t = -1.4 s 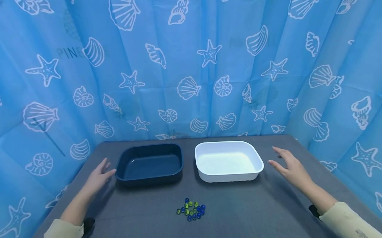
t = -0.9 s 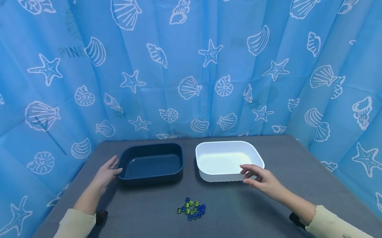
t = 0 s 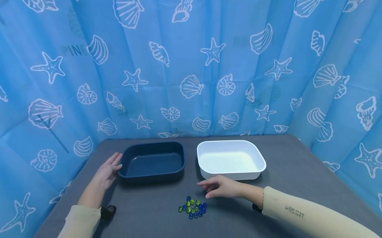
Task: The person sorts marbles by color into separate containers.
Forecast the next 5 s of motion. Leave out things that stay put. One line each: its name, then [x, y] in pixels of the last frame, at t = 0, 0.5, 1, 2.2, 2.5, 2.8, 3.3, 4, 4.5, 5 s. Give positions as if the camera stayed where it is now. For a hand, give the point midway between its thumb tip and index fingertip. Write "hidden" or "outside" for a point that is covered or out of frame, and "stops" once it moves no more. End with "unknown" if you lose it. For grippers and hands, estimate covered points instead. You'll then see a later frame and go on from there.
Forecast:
green glass marble: [198, 202] [198, 202] [198, 202] [195, 196] [193, 187] [190, 176] [183, 161] [175, 153] [173, 152] [170, 151]
right hand: [206, 192] [201, 200] [201, 201] [200, 195] [197, 187] [193, 176] [186, 161] [179, 152] [176, 150] [173, 149]

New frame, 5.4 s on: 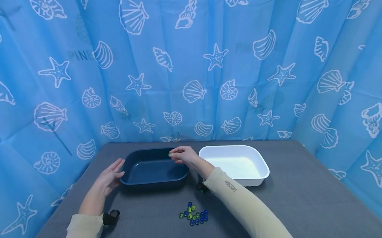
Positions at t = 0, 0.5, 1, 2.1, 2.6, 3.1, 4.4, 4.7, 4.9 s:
green glass marble: [170, 155] [170, 154] [172, 177] [172, 177] [172, 177] [172, 177] hidden hidden hidden
right hand: [173, 154] [174, 153] [177, 153] [188, 172] [191, 183] [195, 200] [197, 208] stops

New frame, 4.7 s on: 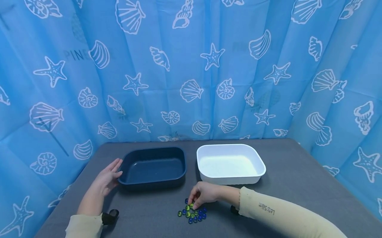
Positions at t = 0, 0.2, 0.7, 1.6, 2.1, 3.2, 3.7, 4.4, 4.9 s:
green glass marble: [192, 206] [192, 205] [191, 202] [189, 181] [186, 174] [173, 160] [168, 158] [169, 155] [171, 173]
right hand: [195, 207] [195, 207] [194, 203] [192, 182] [189, 174] [176, 160] [170, 158] [171, 154] [176, 154]

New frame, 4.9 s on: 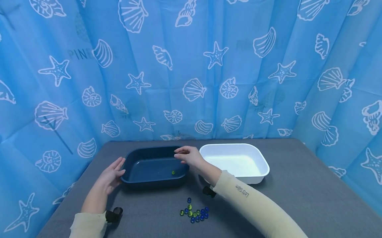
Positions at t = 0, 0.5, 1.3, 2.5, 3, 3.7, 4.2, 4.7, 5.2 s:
green glass marble: [198, 212] [198, 212] [198, 212] [197, 211] [197, 211] [192, 204] [188, 195] [183, 181] [181, 171]
right hand: [178, 154] [185, 162] [193, 191] [201, 211] [200, 212] [195, 203] [190, 195] [187, 181] [185, 172]

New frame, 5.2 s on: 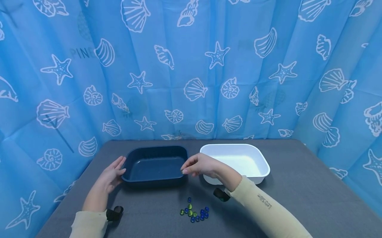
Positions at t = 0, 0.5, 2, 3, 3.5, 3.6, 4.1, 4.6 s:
green glass marble: [182, 171] [181, 163] [173, 155] hidden hidden hidden hidden hidden
right hand: [185, 171] [184, 164] [177, 153] [187, 175] [192, 201] [192, 202] [192, 207] [192, 207]

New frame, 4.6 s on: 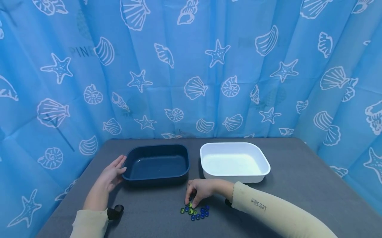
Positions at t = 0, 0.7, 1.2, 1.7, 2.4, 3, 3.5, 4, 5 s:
green glass marble: [190, 205] [190, 200] [189, 190] [186, 180] [181, 167] [175, 159] [172, 160] [171, 174] hidden
right hand: [193, 206] [193, 200] [191, 191] [188, 180] [184, 167] [178, 158] [175, 155] [178, 157] [186, 190]

